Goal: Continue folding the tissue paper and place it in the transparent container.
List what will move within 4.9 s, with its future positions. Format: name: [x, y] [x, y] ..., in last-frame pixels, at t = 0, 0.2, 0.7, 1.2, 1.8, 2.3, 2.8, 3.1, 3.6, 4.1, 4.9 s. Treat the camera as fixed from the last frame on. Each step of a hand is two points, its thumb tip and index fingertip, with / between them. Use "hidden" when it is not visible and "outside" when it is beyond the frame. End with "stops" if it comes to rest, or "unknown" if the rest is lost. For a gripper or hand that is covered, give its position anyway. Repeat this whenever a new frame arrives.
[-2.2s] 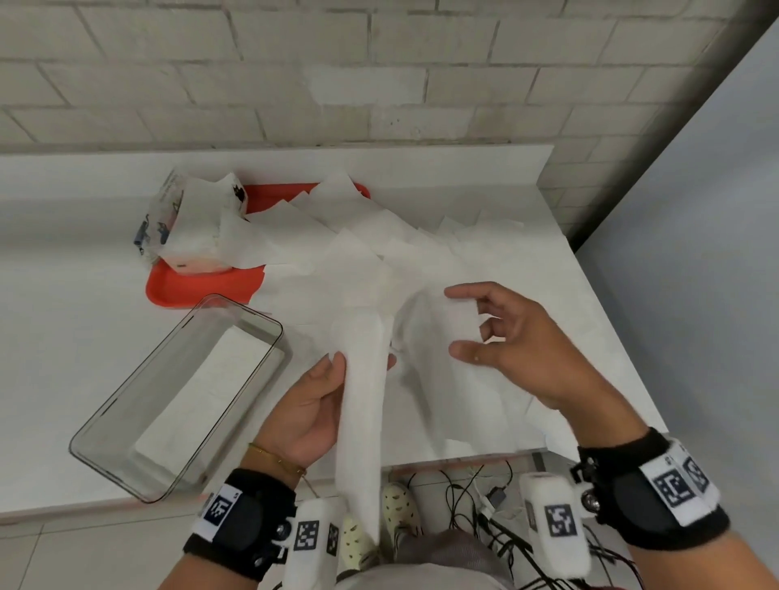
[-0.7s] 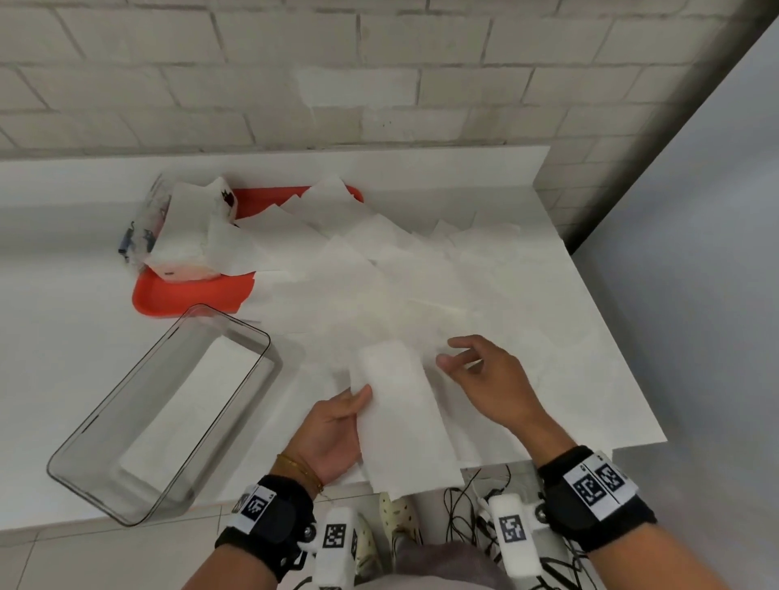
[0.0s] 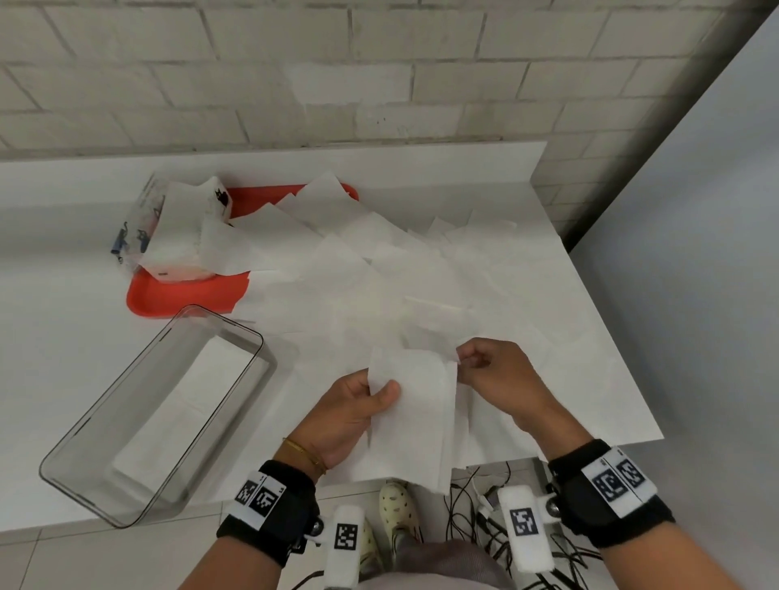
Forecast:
stack of white folded tissues: [411, 417] [401, 407] [308, 440] [294, 490] [361, 431] [349, 355] [385, 375] [391, 388] [393, 364] [391, 356] [384, 355]
left hand: [394, 386]/[407, 378] [383, 375]/[395, 364] [295, 434]/[304, 378] [258, 473]/[285, 442] [319, 376]/[344, 369] [321, 344]/[328, 325] [357, 393]/[351, 366] [364, 406]/[358, 379] [368, 381]/[356, 367] [368, 375]/[356, 363] [357, 375]/[353, 361]
right hand: [446, 373]/[452, 364] [419, 408]/[416, 393] [392, 358]/[402, 309] [393, 358]/[404, 313] [365, 370]/[372, 368] [376, 419]/[386, 383] [418, 379]/[423, 355] [417, 392]/[423, 377] [419, 352]/[426, 344] [411, 375]/[415, 342] [402, 367]/[404, 351]

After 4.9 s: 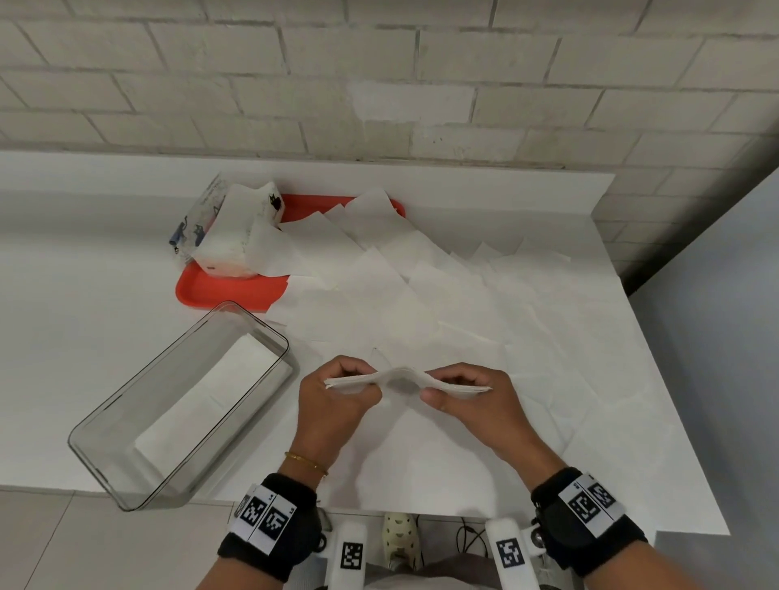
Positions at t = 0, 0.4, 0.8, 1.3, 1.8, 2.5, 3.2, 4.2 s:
stack of white folded tissues: [407, 380] [402, 380] [398, 376] [397, 375] [385, 374] [380, 371] [292, 396] [212, 389]
left hand: [376, 396]/[374, 382] [367, 391]/[362, 376] [367, 384]/[362, 370] [376, 380]/[363, 368] [345, 376]/[338, 363] [355, 369]/[347, 377] [233, 403]/[239, 400] [160, 418]/[169, 415]
right hand: [424, 396]/[428, 379] [424, 390]/[428, 373] [425, 386]/[423, 370] [428, 376]/[421, 367] [424, 352]/[411, 351] [408, 366]/[407, 363] [328, 362]/[321, 358] [387, 323]/[402, 281]

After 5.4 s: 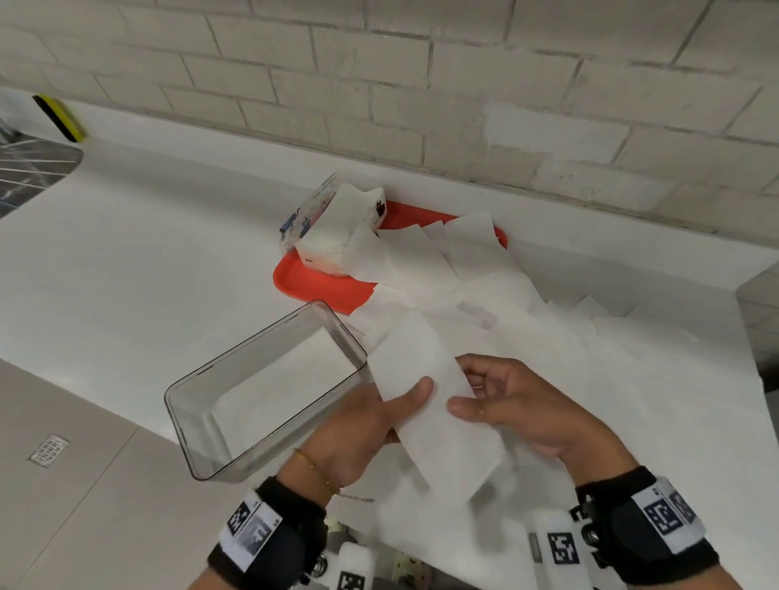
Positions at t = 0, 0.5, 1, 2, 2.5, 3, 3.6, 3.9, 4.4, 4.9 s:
stack of white folded tissues: [436, 408] [399, 452] [410, 419] [468, 392] [451, 408] [396, 418] [389, 443] [428, 398] [441, 383] [464, 435]
left hand: [431, 381]/[436, 386] [382, 456]/[392, 436] [407, 409]/[415, 399] [446, 353]/[461, 350] [449, 382]/[437, 346] [406, 424]/[410, 404] [390, 430]/[392, 430] [429, 396]/[407, 334] [435, 364]/[438, 345] [436, 450]/[425, 423]
right hand: [454, 408]/[436, 378] [433, 354]/[444, 309] [455, 314]/[461, 307] [486, 376]/[474, 368] [473, 412]/[469, 414] [452, 365]/[463, 357] [454, 324]/[473, 328] [452, 363]/[451, 350] [463, 450]/[462, 396] [505, 451]/[506, 429]

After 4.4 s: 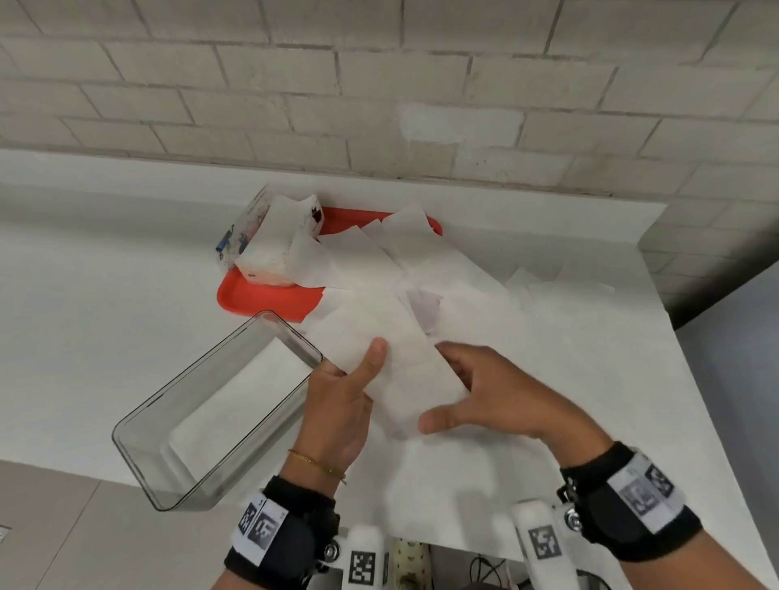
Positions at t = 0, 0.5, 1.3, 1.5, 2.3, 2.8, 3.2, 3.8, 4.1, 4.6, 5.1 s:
stack of white folded tissues: [392, 362] [424, 410] [415, 412] [410, 420] [399, 425] [399, 422] [388, 406] [385, 407] [382, 408] [385, 408] [387, 403]
left hand: [382, 346]/[385, 329] [400, 430]/[387, 407] [394, 429]/[385, 416] [388, 439]/[373, 419] [374, 418]/[365, 408] [363, 418]/[358, 402] [349, 410]/[358, 404] [343, 408]/[349, 389] [341, 410]/[347, 391] [349, 406]/[354, 387] [350, 406]/[358, 382]
right hand: [419, 419]/[413, 372] [463, 416]/[461, 397] [437, 418]/[440, 399] [436, 427]/[434, 407] [437, 405]/[427, 396] [451, 380]/[434, 377] [447, 372]/[463, 331] [444, 363]/[450, 328] [439, 362]/[443, 335] [433, 387]/[442, 371] [449, 390]/[466, 385]

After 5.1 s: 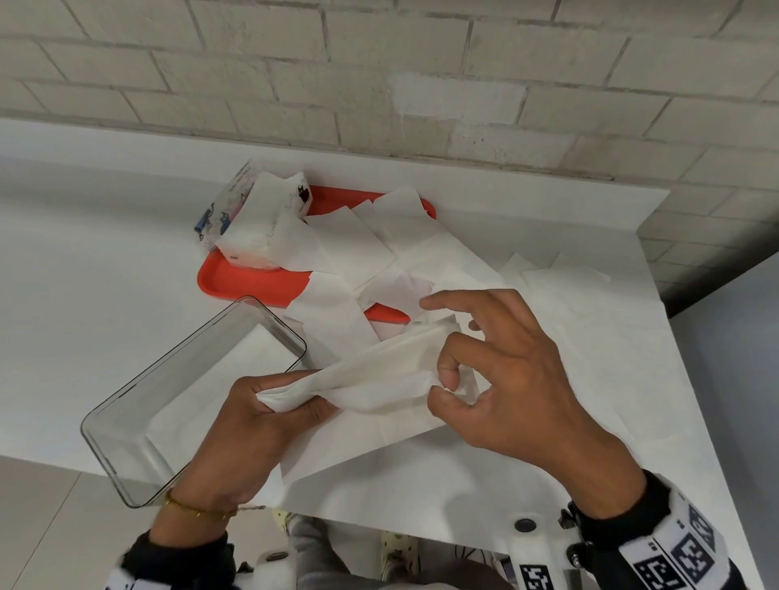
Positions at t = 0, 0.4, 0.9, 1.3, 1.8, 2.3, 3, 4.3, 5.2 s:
stack of white folded tissues: [371, 400] [365, 408] [369, 431] [364, 436] [335, 434] [218, 409] [216, 397] [229, 389] [211, 400]
left hand: [332, 402]/[341, 377] [326, 407]/[333, 383] [324, 424]/[332, 407] [326, 430]/[323, 412] [288, 435]/[296, 406] [160, 420]/[172, 427] [144, 439]/[155, 417] [218, 437]/[233, 397] [336, 394]/[340, 384]
right hand: [437, 387]/[455, 384] [442, 395]/[457, 370] [447, 368]/[460, 346] [436, 389]/[436, 339] [428, 382]/[423, 369] [255, 342]/[261, 341] [263, 346]/[261, 343] [261, 352]/[245, 325] [352, 339]/[373, 315]

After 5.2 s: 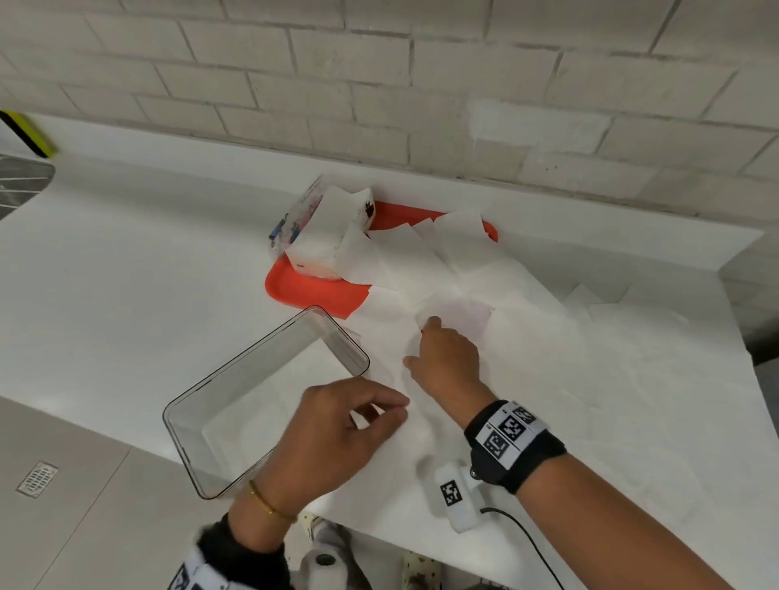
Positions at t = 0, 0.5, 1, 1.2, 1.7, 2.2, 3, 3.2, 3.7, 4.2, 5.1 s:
stack of white folded tissues: hidden [458, 399] [435, 431] [424, 434] [442, 444] [458, 450] [483, 401] [475, 399] [464, 408] [451, 412] [495, 361]
left hand: [403, 415]/[407, 406] [461, 412]/[433, 366] [445, 402]/[446, 400] [445, 408]/[436, 404] [457, 409]/[464, 409] [469, 410]/[485, 410] [477, 366]/[496, 363] [472, 383]/[483, 352] [448, 370]/[462, 363] [436, 377]/[455, 366] [473, 330]/[479, 323]
right hand: [408, 357]/[430, 334] [469, 393]/[459, 381] [574, 464]/[596, 416] [563, 464]/[590, 414] [564, 406]/[595, 393] [558, 350]/[581, 323] [541, 415]/[543, 406] [564, 363]/[599, 355] [582, 366]/[586, 375] [589, 349]/[599, 359] [543, 393]/[539, 367]

